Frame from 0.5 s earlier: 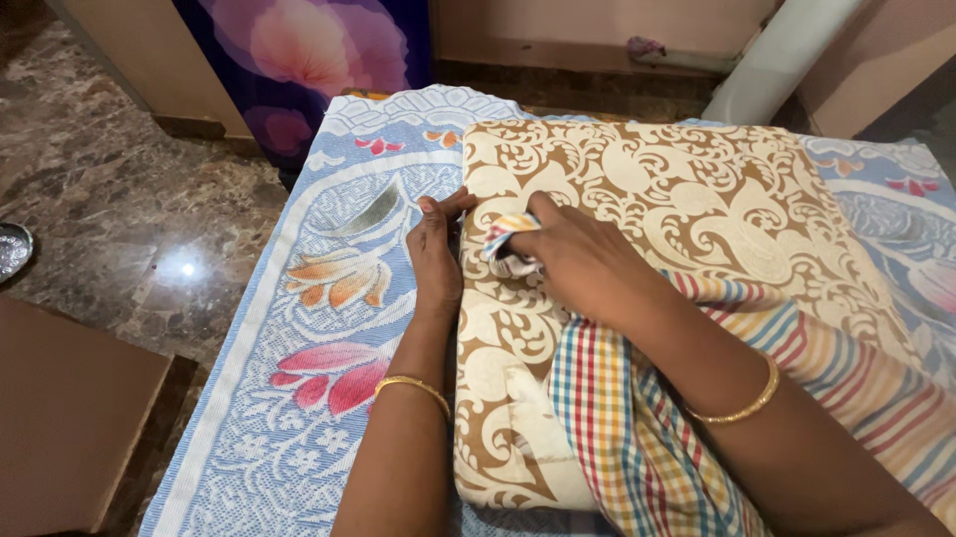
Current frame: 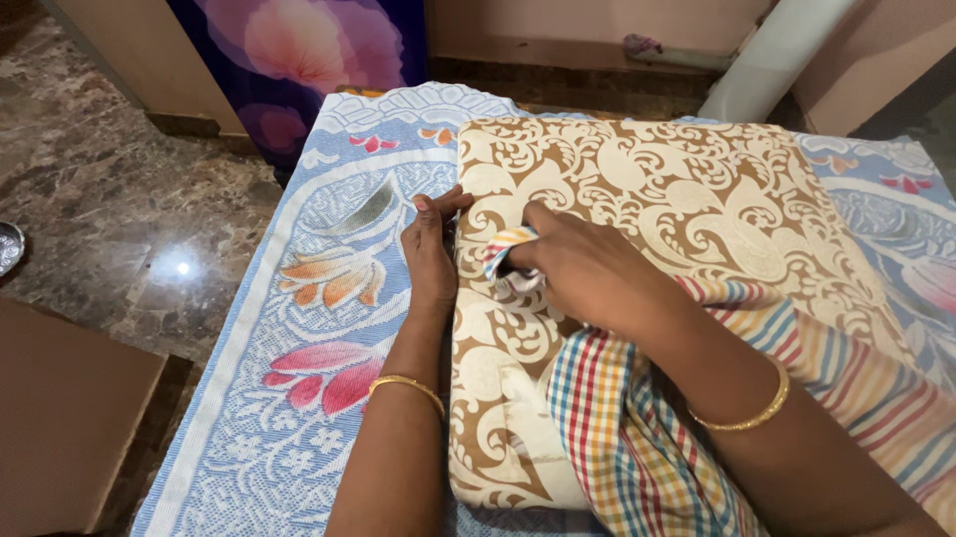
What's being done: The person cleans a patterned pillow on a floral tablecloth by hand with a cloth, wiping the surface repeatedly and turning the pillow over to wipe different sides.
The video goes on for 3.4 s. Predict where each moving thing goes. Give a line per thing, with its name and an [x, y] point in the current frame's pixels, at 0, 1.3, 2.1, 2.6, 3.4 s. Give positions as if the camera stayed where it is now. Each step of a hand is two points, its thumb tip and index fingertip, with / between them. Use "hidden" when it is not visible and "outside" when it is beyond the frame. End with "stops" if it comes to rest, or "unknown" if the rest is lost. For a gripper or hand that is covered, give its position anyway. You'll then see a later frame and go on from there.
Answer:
multicolored checked and striped cloth: [635, 388] [629, 407] [623, 381] [618, 367] [654, 342]
right hand: [563, 284]/[522, 264] [543, 330]/[498, 310] [538, 275]/[506, 261] [530, 247]/[507, 231] [581, 221]/[561, 197]

